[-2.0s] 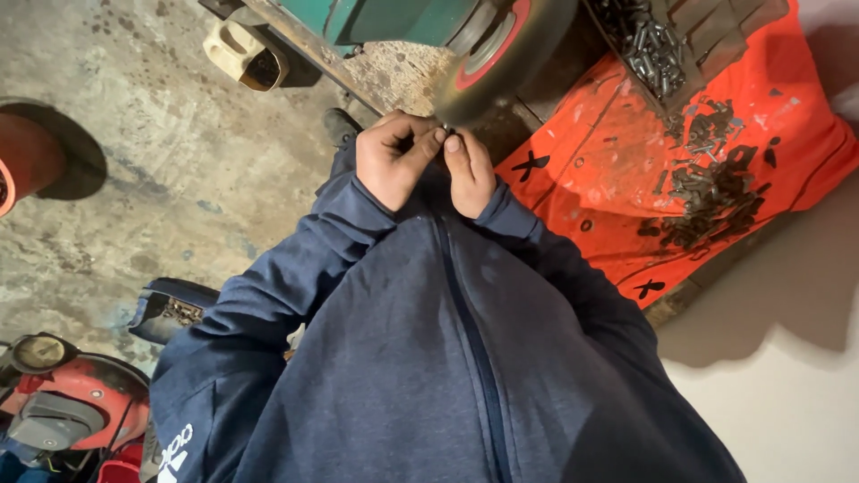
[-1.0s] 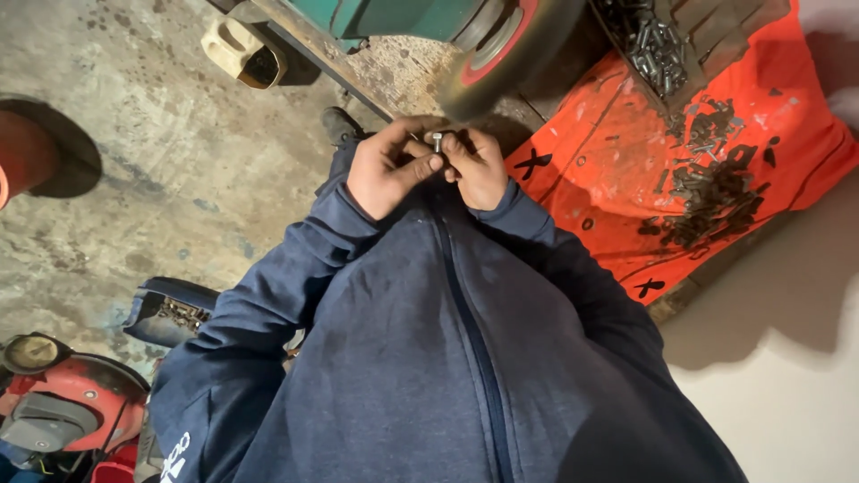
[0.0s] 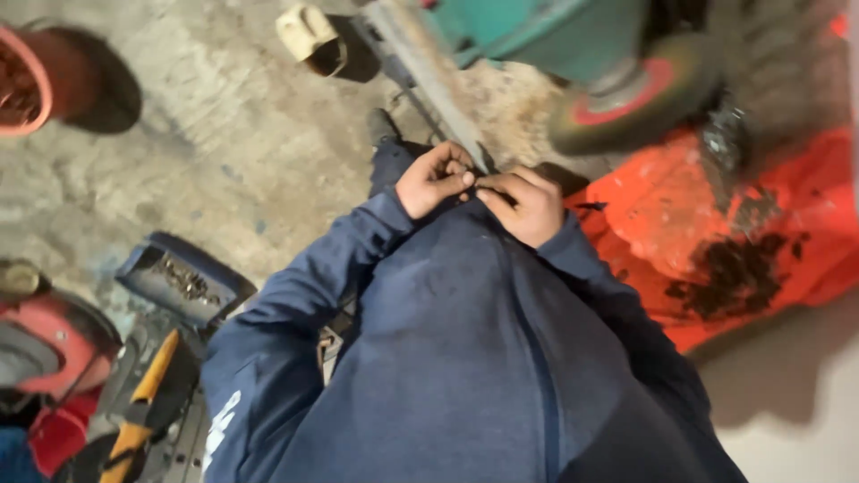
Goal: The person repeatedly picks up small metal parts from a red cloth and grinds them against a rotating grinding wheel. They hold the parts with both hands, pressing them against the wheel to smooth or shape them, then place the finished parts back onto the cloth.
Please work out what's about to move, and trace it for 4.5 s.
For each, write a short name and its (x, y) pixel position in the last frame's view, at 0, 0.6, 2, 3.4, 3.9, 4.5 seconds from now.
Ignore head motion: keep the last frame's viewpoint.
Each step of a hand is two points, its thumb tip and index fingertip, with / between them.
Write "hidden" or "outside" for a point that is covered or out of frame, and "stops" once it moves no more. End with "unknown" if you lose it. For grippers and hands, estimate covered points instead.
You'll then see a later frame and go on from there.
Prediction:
short steel bolt: hidden hidden hidden (514, 213) (457, 160) (475, 132)
left hand: (467, 177)/(468, 168) (465, 195)/(461, 190) (506, 229)/(483, 240) (509, 219)/(513, 210) (452, 167)/(458, 142) (466, 140)/(475, 135)
right hand: (483, 189)/(485, 178) (460, 209)/(476, 193) (689, 223)/(691, 216) (502, 228)/(515, 200) (461, 172)/(463, 155) (486, 139)/(491, 135)

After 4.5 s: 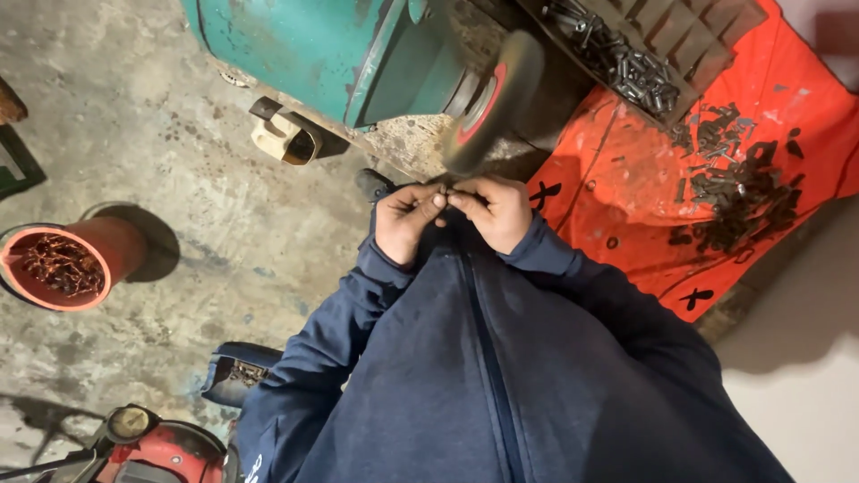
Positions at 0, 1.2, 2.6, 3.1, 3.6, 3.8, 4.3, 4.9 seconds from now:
left hand: (440, 201)/(448, 192) (444, 186)/(448, 189) (442, 185)/(452, 185) (444, 180)/(449, 190) (447, 183)/(451, 192) (443, 187)/(445, 195) (442, 184)/(443, 192) (439, 193)/(444, 185)
right hand: (453, 195)/(457, 189) (458, 180)/(458, 192) (463, 176)/(452, 191) (465, 171)/(454, 183) (467, 170)/(460, 186) (463, 174)/(462, 193) (463, 174)/(471, 200) (454, 184)/(455, 189)

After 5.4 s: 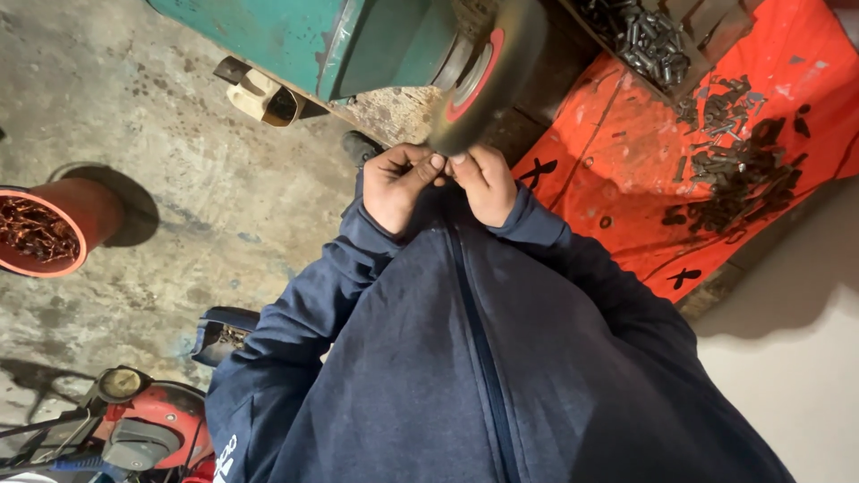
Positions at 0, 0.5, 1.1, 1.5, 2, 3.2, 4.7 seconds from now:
short steel bolt: (447, 158) hidden hidden hidden hidden (429, 172) (431, 156)
left hand: (437, 161)/(442, 162) (435, 163)/(434, 158) (442, 156)/(434, 151) (440, 156)/(433, 151) (432, 161)/(427, 154) (420, 183)/(421, 158) (423, 160)/(424, 157)
right hand: (455, 154)/(451, 167) (452, 160)/(442, 166) (451, 155)/(436, 157) (450, 155)/(433, 161) (442, 159)/(425, 165) (456, 173)/(443, 174) (456, 158)/(446, 176)

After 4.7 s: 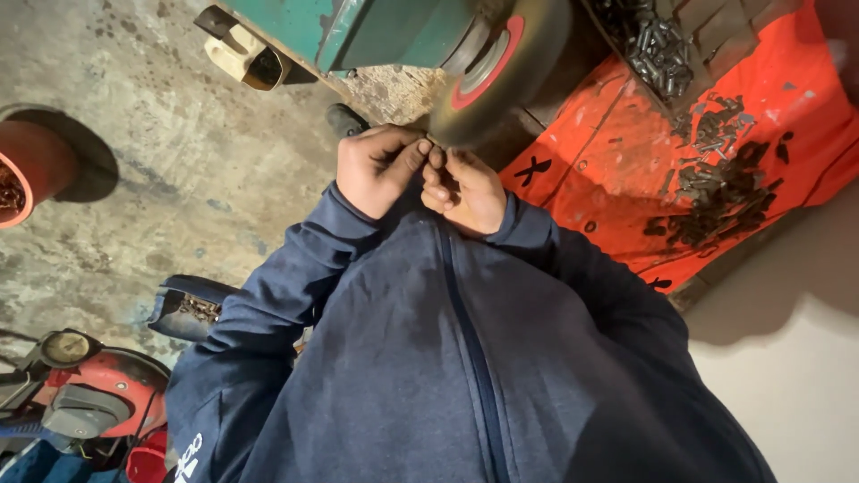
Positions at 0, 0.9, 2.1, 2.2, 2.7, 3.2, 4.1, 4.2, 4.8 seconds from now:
right hand: (454, 146)/(442, 164) (454, 149)/(439, 150) (455, 142)/(444, 153) (458, 143)/(446, 156) (445, 156)/(446, 145) (455, 150)/(439, 154) (456, 138)/(443, 152) (458, 137)/(445, 154) (449, 144)/(449, 139)

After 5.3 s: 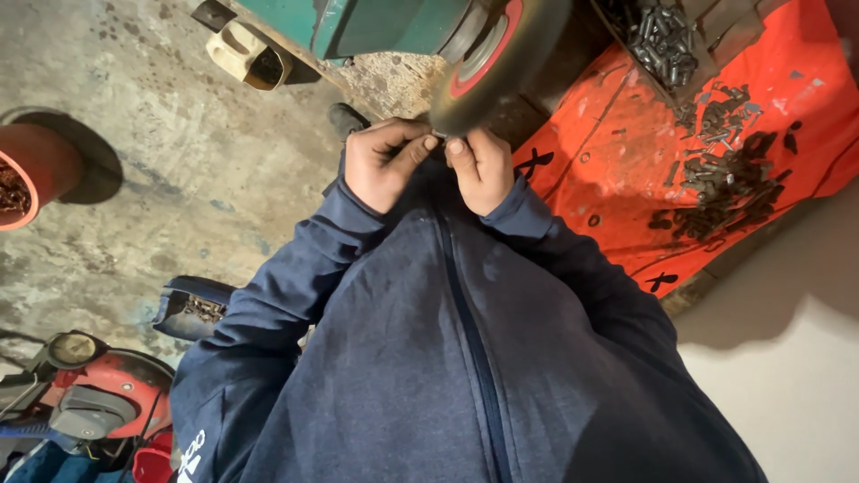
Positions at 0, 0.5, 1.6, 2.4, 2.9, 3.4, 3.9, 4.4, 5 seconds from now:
right hand: (451, 138)/(449, 141) (456, 135)/(450, 147) (447, 131)/(456, 122) (446, 128)/(447, 114) (451, 132)/(445, 153) (450, 133)/(448, 140) (446, 131)/(443, 143) (443, 148)/(450, 141) (440, 156)/(452, 141)

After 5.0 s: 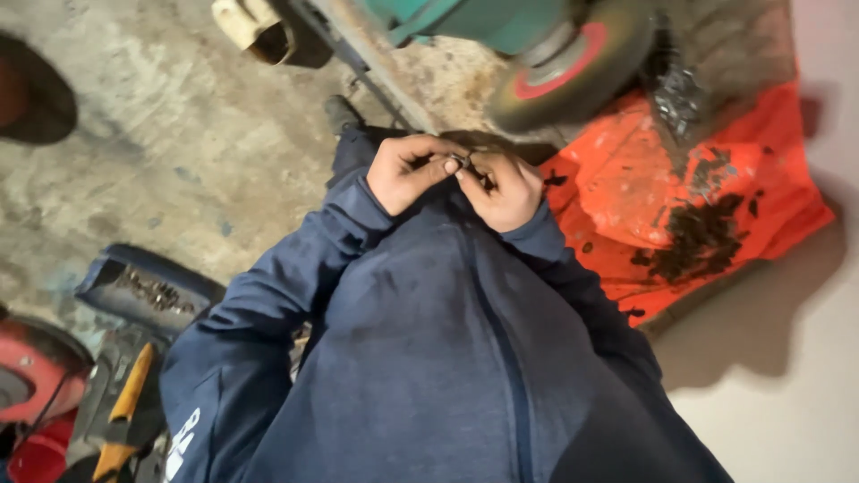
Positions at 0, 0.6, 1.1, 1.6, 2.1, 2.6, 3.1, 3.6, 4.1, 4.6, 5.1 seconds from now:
short steel bolt: (459, 160) (372, 136) hidden hidden hidden hidden hidden hidden hidden hidden hidden
long rusty bolt: hidden hidden hidden hidden hidden hidden (616, 205) (549, 187) (473, 153) (475, 132) (471, 123)
left hand: (450, 166)/(461, 151) (365, 139)/(369, 123) (341, 128)/(335, 127) (286, 110)/(264, 101) (327, 130)/(325, 136) (310, 125)/(305, 130) (328, 143)/(328, 133) (454, 156)/(449, 158) (463, 157)/(469, 144) (469, 128)/(469, 122) (469, 115)/(470, 116)
right hand: (463, 167)/(478, 155) (456, 184)/(460, 173) (457, 184)/(460, 172) (471, 186)/(475, 174) (490, 198)/(494, 186) (601, 227)/(604, 223) (604, 213)/(618, 212) (562, 200)/(555, 193) (490, 159)/(466, 173) (496, 145)/(480, 162) (490, 140)/(473, 157)

